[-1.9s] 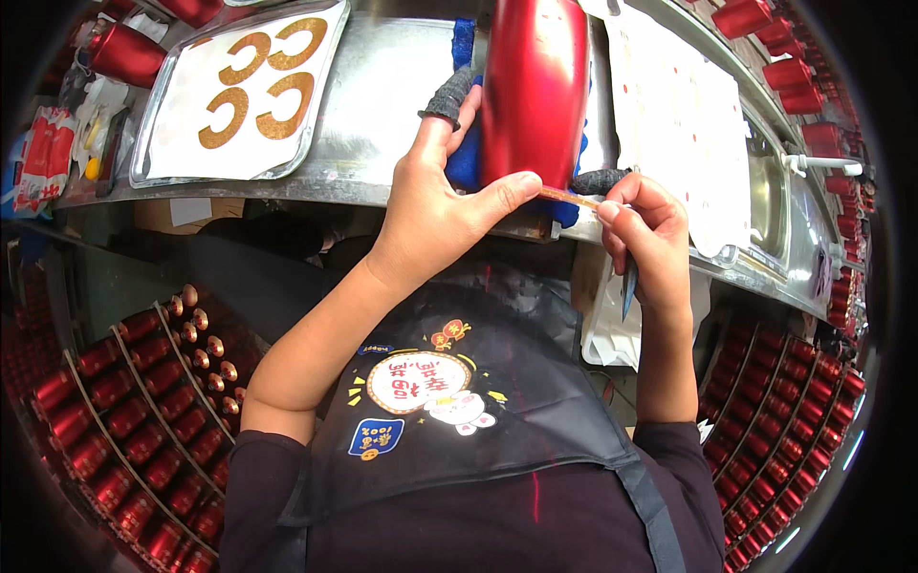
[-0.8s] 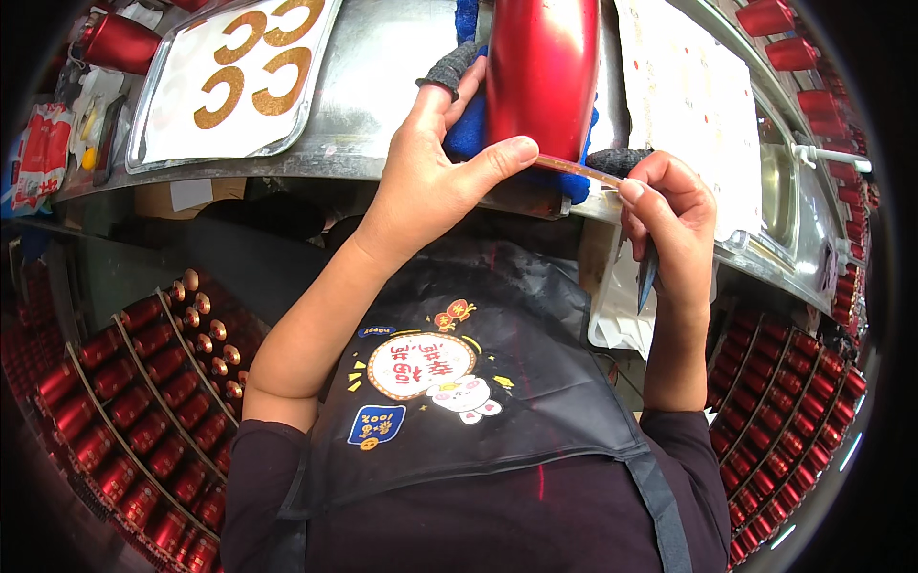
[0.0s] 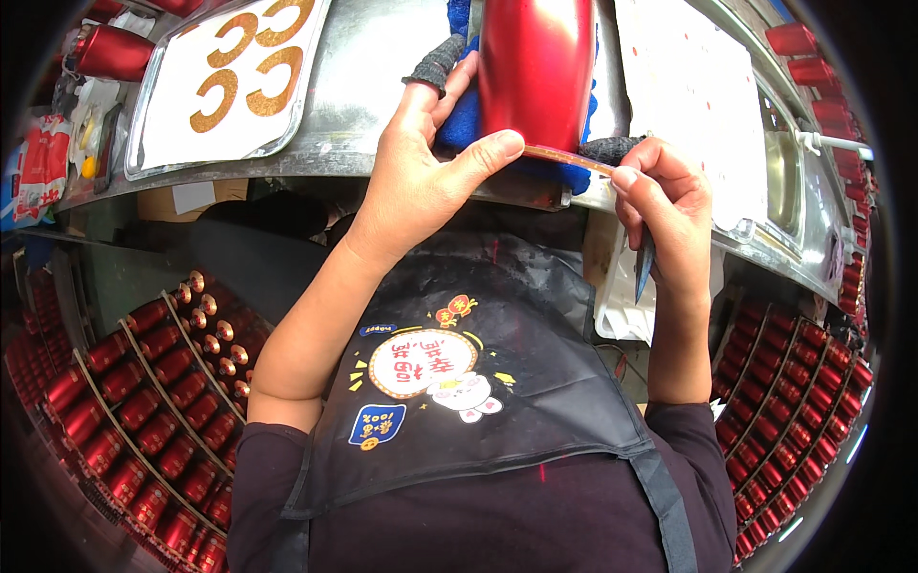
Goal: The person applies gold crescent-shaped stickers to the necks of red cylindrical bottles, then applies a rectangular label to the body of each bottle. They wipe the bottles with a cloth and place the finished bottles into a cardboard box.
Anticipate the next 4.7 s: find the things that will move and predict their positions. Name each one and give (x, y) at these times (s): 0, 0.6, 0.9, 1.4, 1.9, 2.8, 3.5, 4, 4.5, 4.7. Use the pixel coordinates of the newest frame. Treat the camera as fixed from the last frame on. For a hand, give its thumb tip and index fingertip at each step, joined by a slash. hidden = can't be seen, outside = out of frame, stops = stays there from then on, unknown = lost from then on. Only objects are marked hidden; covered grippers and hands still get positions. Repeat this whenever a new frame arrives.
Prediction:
thin gold decal strip: (565, 158) (559, 156) (562, 158) (551, 158) (564, 160) (541, 160) (543, 159) (535, 160) (553, 159) (551, 159)
blue plastic squeegee: (644, 266) (640, 262) (639, 265) (627, 257) (623, 254) hidden hidden hidden hidden hidden
left hand: (518, 140)/(472, 62) (506, 137)/(465, 63) (484, 194)/(494, 155) (469, 197)/(477, 167) (488, 190)/(516, 159) (467, 201)/(478, 158) (528, 160)/(544, 105) (467, 200)/(471, 157) (497, 187)/(522, 157) (527, 172)/(535, 143)
right hand: (619, 167)/(622, 182) (614, 160)/(617, 179) (614, 163)/(617, 179) (600, 160)/(604, 175) (592, 160)/(600, 175) (597, 173)/(605, 182) (569, 173)/(576, 178) (594, 175)/(602, 181) (578, 165)/(582, 168) (572, 169)/(578, 174)

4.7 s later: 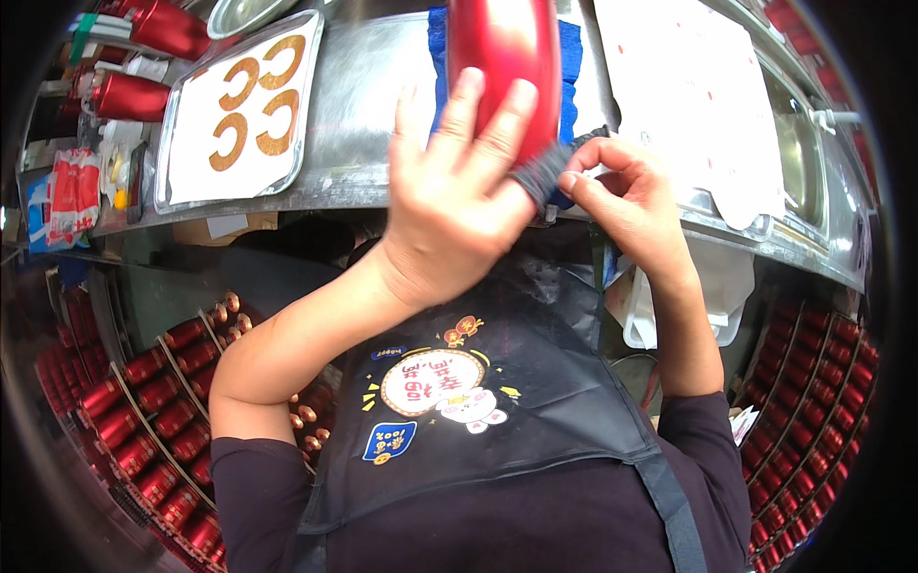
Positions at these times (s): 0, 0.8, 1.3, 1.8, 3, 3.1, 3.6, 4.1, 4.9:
thin gold decal strip: (539, 176) (531, 177) (509, 178) (523, 178) (517, 180) (523, 178) (529, 178) (510, 180) (512, 178)
left hand: (515, 192)/(518, 162) (480, 209)/(500, 178) (486, 201)/(471, 126) (464, 218)/(463, 172) (465, 221)/(461, 180) (467, 219)/(467, 179) (515, 186)/(526, 134) (461, 218)/(452, 175) (509, 187)/(506, 114)

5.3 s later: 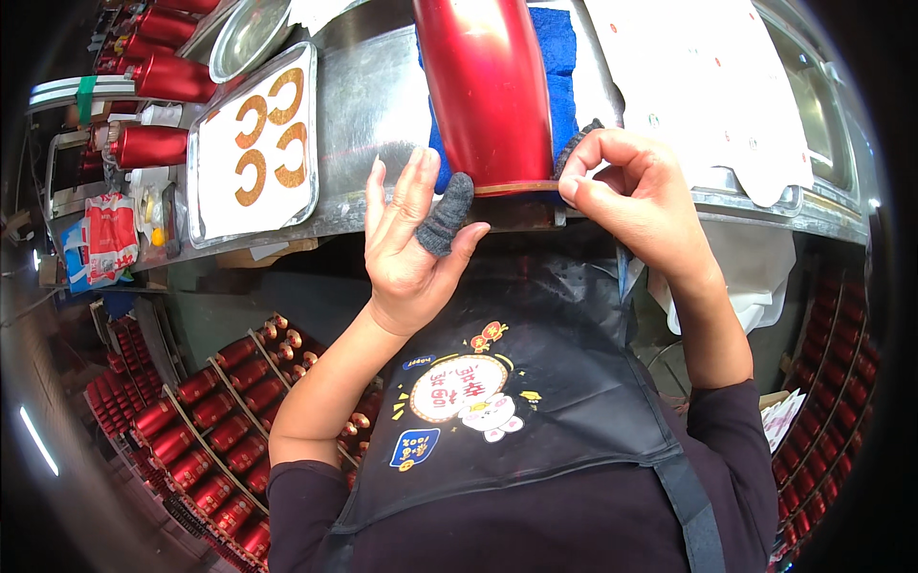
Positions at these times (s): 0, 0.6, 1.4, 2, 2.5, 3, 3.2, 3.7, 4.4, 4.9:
thin gold decal strip: (514, 188) (507, 189) (499, 190) (461, 191) (463, 191) (466, 189) (490, 183) (512, 179) (485, 184) (493, 187)
blue plastic squeegee: (622, 272) (618, 261) (549, 279) (556, 280) (558, 280) (557, 278) (571, 270) hidden hidden hidden
left hand: (473, 226)/(458, 187) (510, 204)/(518, 166) (480, 230)/(479, 191) (470, 218)/(472, 179) (469, 216)/(474, 178) (472, 217)/(493, 186) (486, 210)/(496, 187) (456, 202)/(439, 139) (469, 180)/(427, 110) (480, 174)/(423, 97)
right hand: (565, 189)/(574, 191) (564, 183)/(570, 186) (510, 188)/(550, 146) (524, 182)/(541, 151) (528, 180)/(539, 147) (539, 176)/(544, 147) (547, 175)/(545, 143) (531, 237)/(501, 207) (544, 227)/(544, 188) (543, 231)/(540, 194)

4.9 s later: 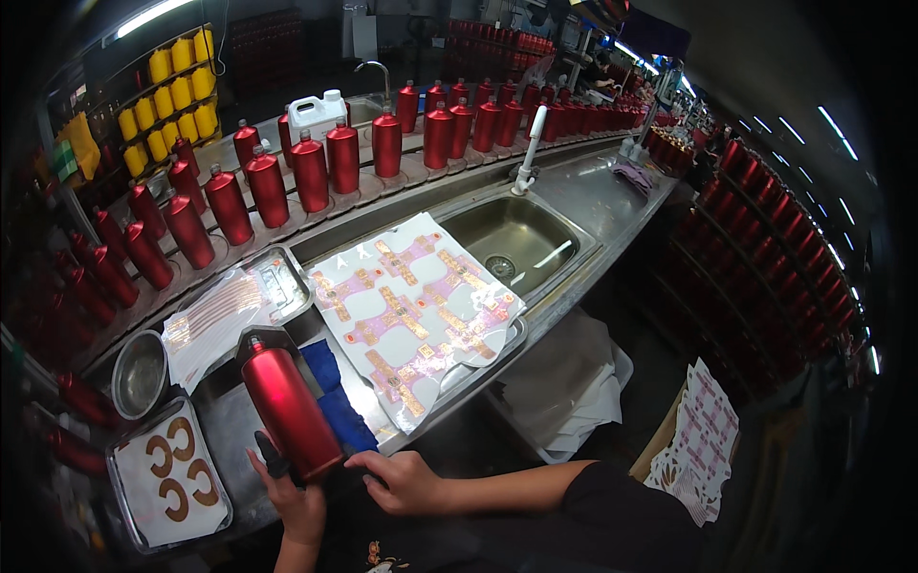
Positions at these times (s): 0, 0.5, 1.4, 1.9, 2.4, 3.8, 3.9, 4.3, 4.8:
gold-lettered label decal: hidden hidden hidden hidden hidden (378, 300) (330, 310) (289, 385) (306, 414)
blue plastic squeegee: hidden hidden hidden hidden (509, 259) (424, 286) (380, 296) (381, 425) (399, 452)
left hand: (316, 465)/(265, 432) (324, 460)/(295, 419) (333, 461)/(274, 429) (335, 471)/(277, 436) (336, 483)/(272, 447) (261, 450)/(233, 421) (240, 419)/(243, 400) (256, 398)/(247, 396) (283, 456)/(259, 440)
right hand: (368, 479)/(350, 460) (364, 486)/(338, 475) (376, 468)/(363, 455) (388, 431)/(373, 421) (495, 237)/(498, 236) (369, 262)/(374, 270) (320, 259)/(322, 273) (330, 365)/(325, 367) (350, 419)/(351, 409)

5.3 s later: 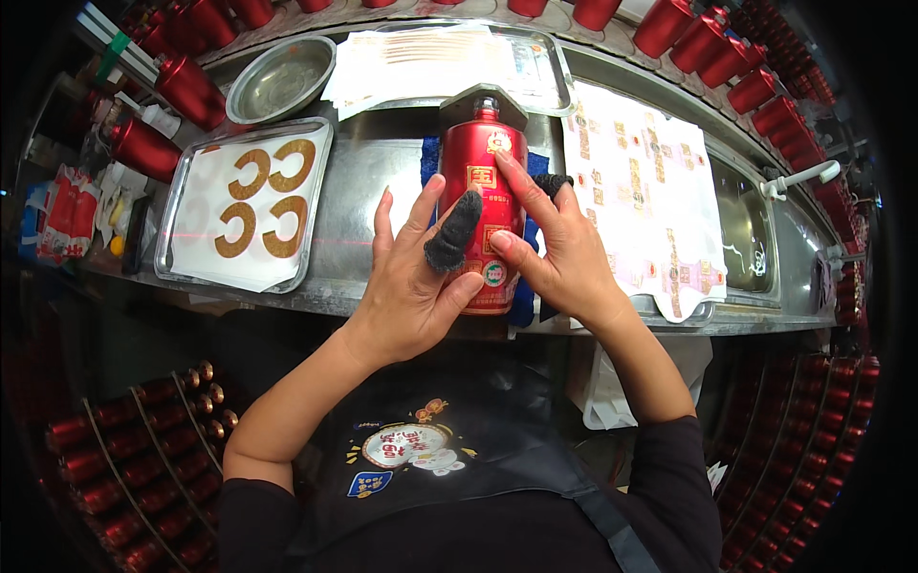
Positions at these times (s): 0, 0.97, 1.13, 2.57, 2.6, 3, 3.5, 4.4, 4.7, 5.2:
left hand: (480, 277)/(486, 209) (443, 250)/(415, 181) (428, 246)/(400, 178) (449, 263)/(433, 196) (449, 261)/(433, 195) (448, 261)/(429, 197) (451, 255)/(421, 193) (450, 253)/(425, 196) (477, 289)/(461, 198) (477, 285)/(472, 201)
right hand: (494, 241)/(506, 159) (502, 284)/(514, 197) (513, 275)/(523, 195) (490, 286)/(496, 199) (491, 286)/(497, 199) (512, 267)/(528, 185) (505, 280)/(516, 196) (496, 287)/(506, 198) (503, 271)/(515, 181) (497, 272)/(509, 184)

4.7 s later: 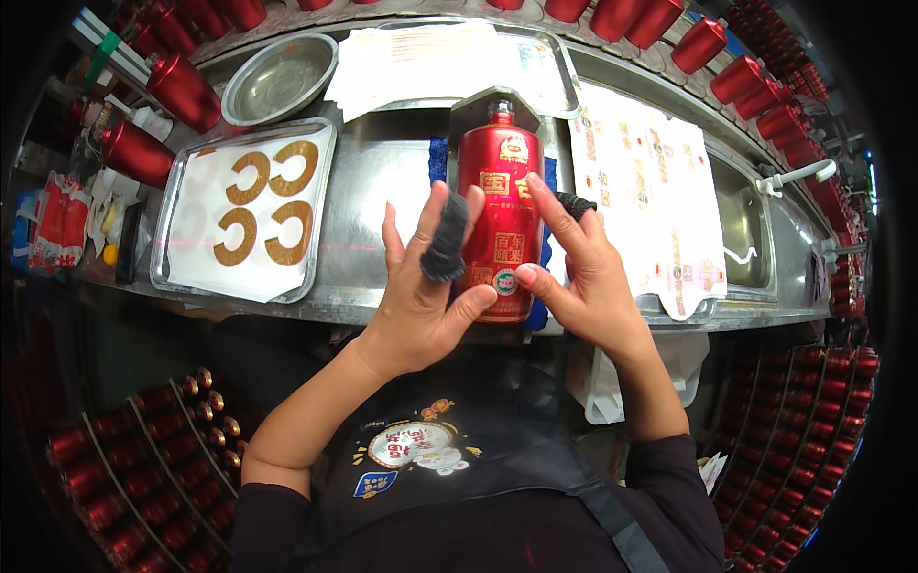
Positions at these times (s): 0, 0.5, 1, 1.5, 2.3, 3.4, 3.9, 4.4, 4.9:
left hand: (491, 295)/(476, 204) (491, 291)/(487, 207) (464, 267)/(432, 183) (458, 263)/(427, 193) (464, 252)/(445, 194) (491, 283)/(464, 197) (501, 289)/(508, 216) (498, 281)/(490, 199) (500, 283)/(491, 193)
right hand: (518, 277)/(529, 187) (511, 278)/(521, 189) (507, 287)/(516, 194) (503, 284)/(515, 190) (512, 279)/(524, 191) (520, 275)/(540, 178) (510, 267)/(514, 172) (506, 274)/(512, 178) (510, 257)/(522, 159)

